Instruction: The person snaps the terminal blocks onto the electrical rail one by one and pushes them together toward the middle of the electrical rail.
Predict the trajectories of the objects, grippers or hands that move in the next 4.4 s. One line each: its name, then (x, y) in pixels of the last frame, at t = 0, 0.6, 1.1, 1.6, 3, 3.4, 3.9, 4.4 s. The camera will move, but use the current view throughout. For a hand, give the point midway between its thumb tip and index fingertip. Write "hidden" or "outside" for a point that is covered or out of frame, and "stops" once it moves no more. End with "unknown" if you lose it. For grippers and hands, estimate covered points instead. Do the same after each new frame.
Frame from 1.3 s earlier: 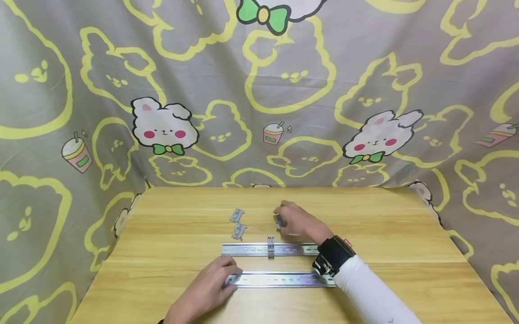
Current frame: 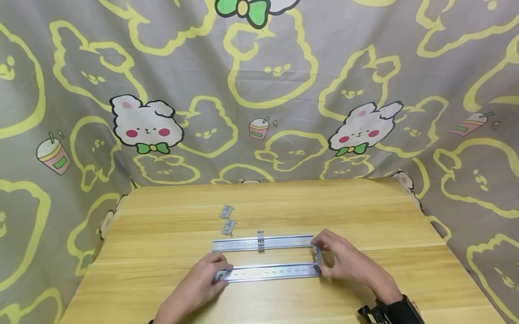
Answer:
gray terminal block: (318, 257) (324, 265) (324, 266) (319, 267) (277, 269) (266, 271) stops
right hand: (318, 259) (326, 268) (326, 270) (323, 271) (278, 273) (267, 274) (263, 274) (262, 272)

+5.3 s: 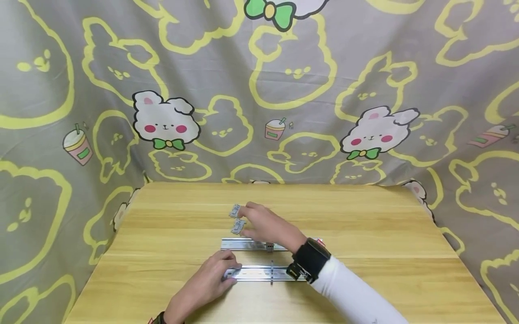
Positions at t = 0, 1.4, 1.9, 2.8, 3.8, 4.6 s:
gray terminal block: (238, 227) (238, 223) (259, 223) (310, 264) (333, 270) (333, 271)
right hand: (240, 226) (236, 226) (255, 226) (307, 264) (336, 274) (335, 275)

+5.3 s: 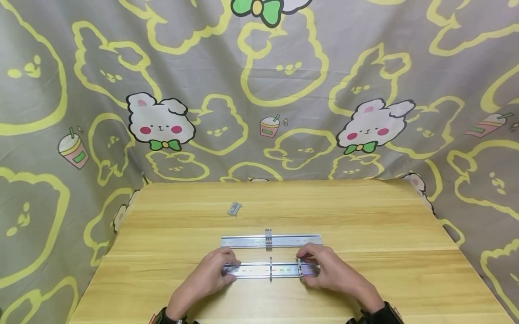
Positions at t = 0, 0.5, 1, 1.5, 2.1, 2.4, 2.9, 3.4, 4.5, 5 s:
gray terminal block: (300, 268) (286, 269) (276, 270) stops
gray terminal block: (234, 209) (234, 209) (234, 209) (234, 209) (234, 209) (234, 209) (230, 211) (230, 210) (280, 233) (307, 256)
right hand: (301, 271) (287, 272) (277, 272) (276, 271) (262, 216) (241, 207) (229, 215) (231, 214) (275, 238) (305, 259)

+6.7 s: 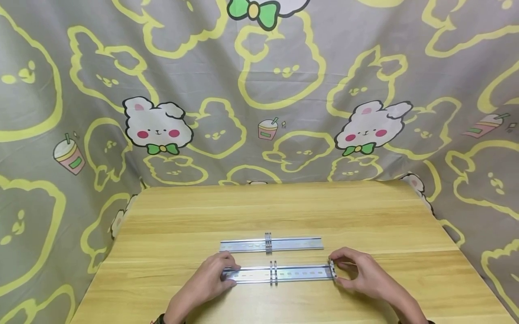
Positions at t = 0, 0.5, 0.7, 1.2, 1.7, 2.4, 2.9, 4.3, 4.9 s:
gray terminal block: (332, 269) (328, 269) (323, 270) (308, 271) (295, 272) (282, 272) (278, 273) stops
right hand: (334, 273) (330, 274) (325, 274) (309, 274) (296, 275) (282, 276) (277, 276) (274, 275) (310, 277)

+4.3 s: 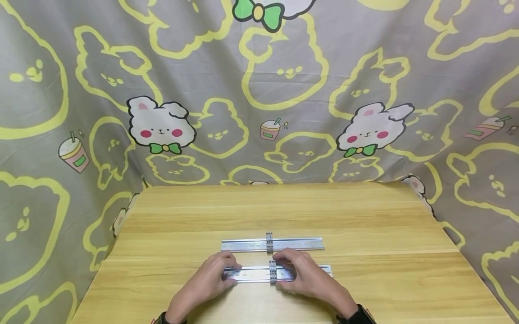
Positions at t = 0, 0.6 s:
right hand: (276, 274) (311, 277)

